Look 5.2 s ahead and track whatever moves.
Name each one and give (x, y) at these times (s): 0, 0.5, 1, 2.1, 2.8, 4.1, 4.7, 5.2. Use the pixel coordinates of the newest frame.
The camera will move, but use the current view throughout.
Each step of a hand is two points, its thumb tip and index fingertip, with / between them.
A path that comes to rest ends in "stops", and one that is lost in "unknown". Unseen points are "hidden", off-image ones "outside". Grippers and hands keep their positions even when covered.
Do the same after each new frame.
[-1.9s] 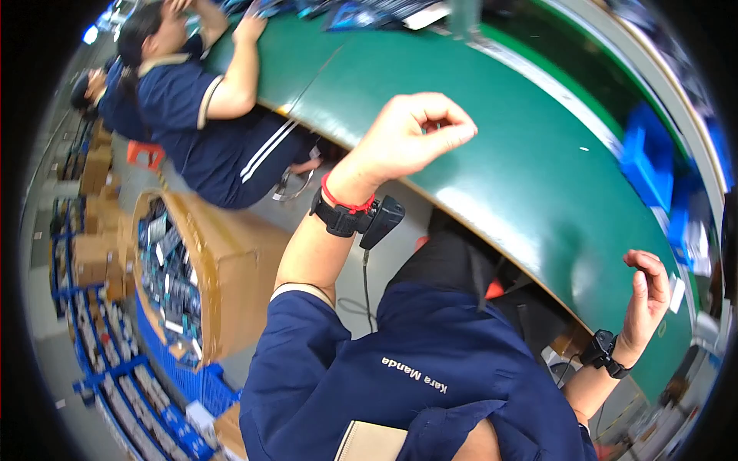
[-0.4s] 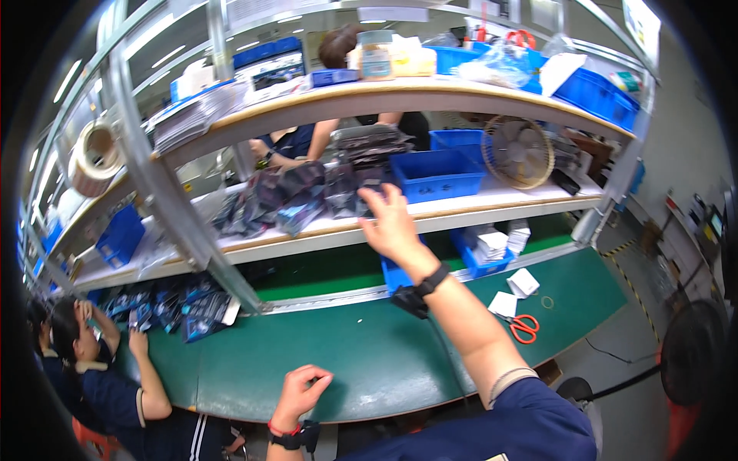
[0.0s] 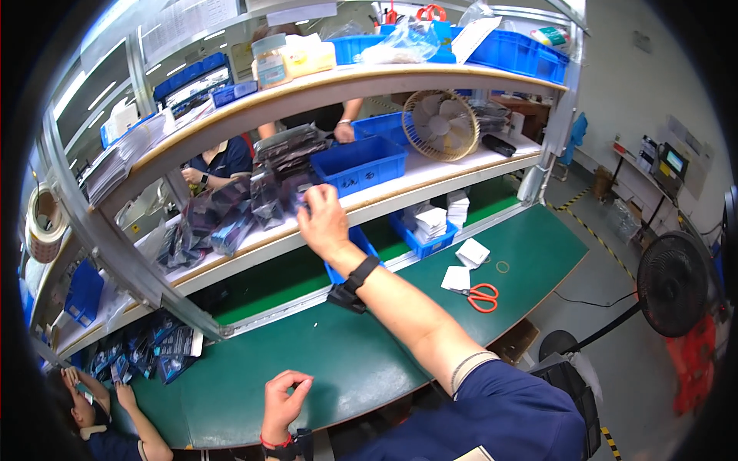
translucent anti-static bag with white label: (301, 195) (327, 258) (338, 315) stops
translucent anti-static bag with white label: (266, 198) (266, 198) (266, 198) (266, 198) (266, 198) (275, 188) (325, 326) (318, 342)
left hand: (307, 382)/(308, 380) (390, 389)/(392, 388) (455, 378)/(459, 357) (428, 333)/(436, 339) (294, 379)/(293, 372) (282, 347)/(285, 347) (309, 316)/(327, 307) (322, 355)/(316, 324)
right hand: (302, 210)/(308, 198) (348, 277)/(357, 276) (347, 242)/(352, 247) (391, 216)/(391, 225) (499, 243)/(502, 240) (276, 200)/(281, 187) (407, 331)/(401, 318) (485, 303)/(487, 296)

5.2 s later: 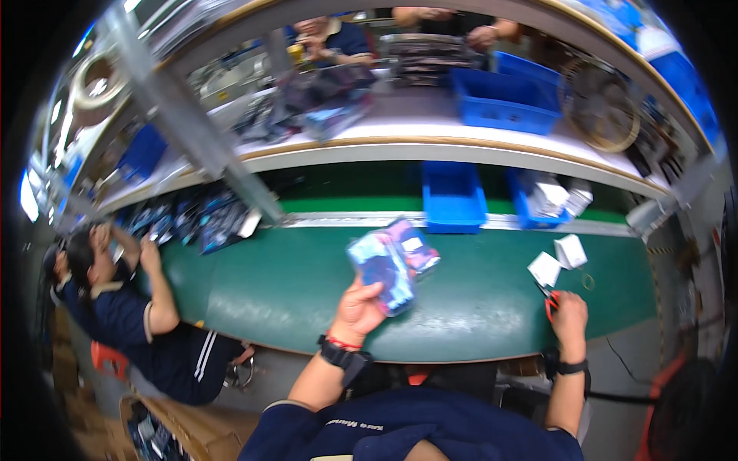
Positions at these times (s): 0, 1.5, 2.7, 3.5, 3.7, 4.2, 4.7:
translucent anti-static bag with white label: (382, 272) (388, 304) (392, 296) (421, 308) (421, 307) (410, 305) (398, 297)
orange-handled scissors: (550, 301) (411, 336) (495, 289) stops
left hand: (380, 288)/(386, 250) (389, 312)/(370, 291) (400, 314)/(366, 267) (414, 321)/(405, 279) (407, 310)/(401, 281) (396, 311)/(397, 281) (407, 319)/(397, 308)
right hand: (552, 305)/(558, 300) (397, 339)/(417, 346) (448, 302)/(446, 292) (441, 329)/(443, 324) (446, 325)/(448, 320) (435, 307)/(440, 305) (404, 292)/(411, 299)

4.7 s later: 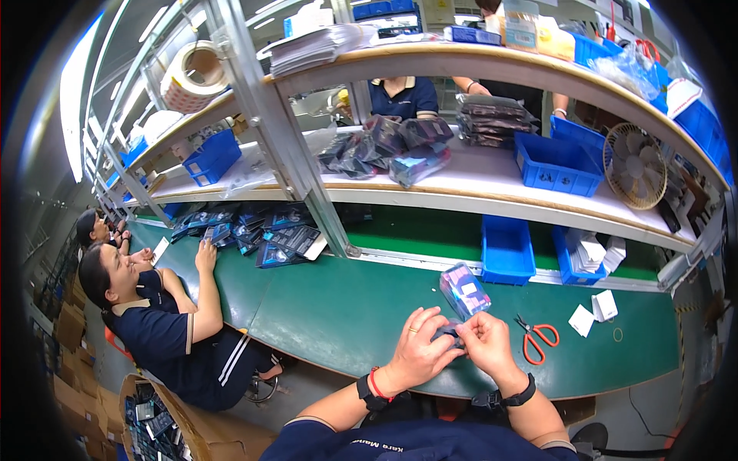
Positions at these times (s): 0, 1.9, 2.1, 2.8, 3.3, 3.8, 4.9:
translucent anti-static bag with white label: (450, 334) (464, 337) (465, 333) (478, 324) (477, 327) (464, 313) (489, 319)
left hand: (457, 353)/(451, 341) (434, 336)/(464, 318) (435, 335)/(466, 315) (457, 314)/(463, 306) (462, 313)/(469, 306) (446, 285)/(454, 280) (480, 296)/(487, 291)
right hand: (458, 329)/(464, 336) (488, 349)/(475, 339) (490, 349)/(475, 338) (487, 345)/(479, 323) (486, 350)/(478, 323) (490, 348)/(474, 324) (508, 340)/(486, 315)

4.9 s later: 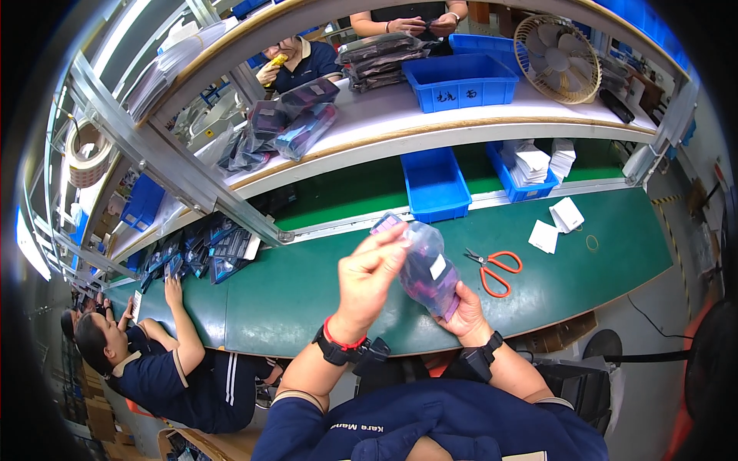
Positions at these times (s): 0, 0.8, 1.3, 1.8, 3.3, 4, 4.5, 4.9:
translucent anti-static bag with white label: (427, 266) (405, 257) (405, 259) (397, 259) (379, 312) (421, 285) (409, 262) (409, 232)
stack of dark strips with pink tabs: (438, 290) (430, 288) (430, 290) (429, 292) (452, 265) (433, 233) (432, 215) (432, 201)
left hand: (397, 248)/(407, 239) (355, 229)/(372, 214) (351, 225)/(368, 216) (347, 223)/(362, 215) (374, 272)/(382, 261) (413, 220)/(424, 219) (424, 202)/(432, 201) (428, 173)/(433, 177)
right hand: (459, 281)/(433, 260) (454, 286)/(434, 256) (449, 289)/(439, 258) (443, 293)/(440, 258) (467, 258)/(466, 245) (441, 232)/(455, 221) (431, 220)/(432, 203) (425, 192)/(424, 175)

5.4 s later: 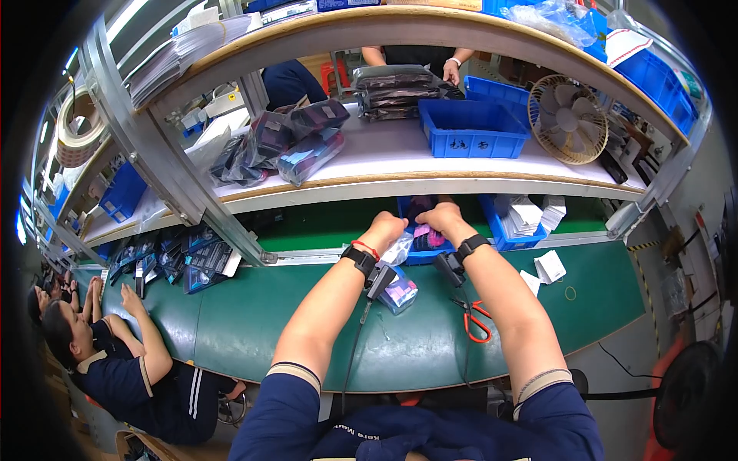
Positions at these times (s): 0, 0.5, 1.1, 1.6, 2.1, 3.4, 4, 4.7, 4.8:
translucent anti-static bag with white label: (398, 290) (398, 290) (398, 290) (398, 290) (398, 290) (365, 277) (350, 305) (375, 317) (380, 319)
translucent anti-static bag with white label: (395, 249) (403, 253) (406, 255) (416, 284) (559, 378) hidden hidden hidden hidden
orange-handled scissors: (474, 317) (474, 317) (474, 317) (474, 317) (474, 317) (476, 313) (441, 338) (423, 348) (421, 348)
stack of dark strips with pink tabs: (426, 227) (430, 233) (440, 236) (448, 232) stops
left hand: (409, 218)/(400, 222) (419, 232)/(411, 232) (423, 228)/(417, 226) (443, 235)/(442, 235) (421, 292)/(422, 276) (367, 293)/(357, 265) (322, 290)/(355, 286) (353, 297)/(382, 294) (360, 299)/(389, 296)
right hand: (420, 224)/(431, 211) (425, 219)/(437, 228) (439, 209)/(449, 227) (508, 307)/(495, 305) (565, 373)/(565, 368) (483, 326)/(486, 308) (440, 344)/(446, 332) (411, 362)/(429, 342) (412, 361)/(427, 342)

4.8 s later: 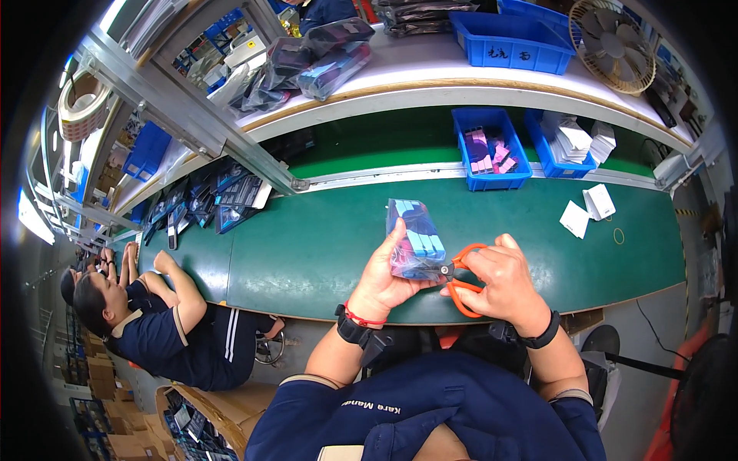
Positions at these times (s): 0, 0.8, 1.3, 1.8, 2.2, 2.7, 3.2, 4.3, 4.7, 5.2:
translucent anti-static bag with white label: (415, 240) (381, 225) (409, 233) (400, 228) (409, 226) (449, 206) (454, 203) (439, 199) (457, 181) (453, 181)
orange-handled scissors: (461, 275) (509, 229) (519, 237) stops
stack of dark strips with pink tabs: hidden hidden hidden hidden hidden (457, 214) (467, 223) (507, 148) (478, 140) (478, 141)
left hand: (393, 219)/(426, 217) (353, 215)/(392, 213) (369, 214)/(407, 203) (362, 213)/(392, 193) (368, 213)/(403, 195) (413, 203)/(409, 191) (426, 185)/(424, 181) (453, 152)/(448, 142) (475, 143)/(460, 126) (474, 147)/(462, 128)
right hand: (450, 290)/(468, 268) (505, 245)/(511, 231) (433, 282)/(428, 273) (448, 260)/(438, 237) (436, 265)/(444, 218) (473, 241)/(466, 212) (485, 241)/(474, 218) (518, 148)/(523, 150) (481, 135)/(502, 142) (476, 155)/(492, 153)

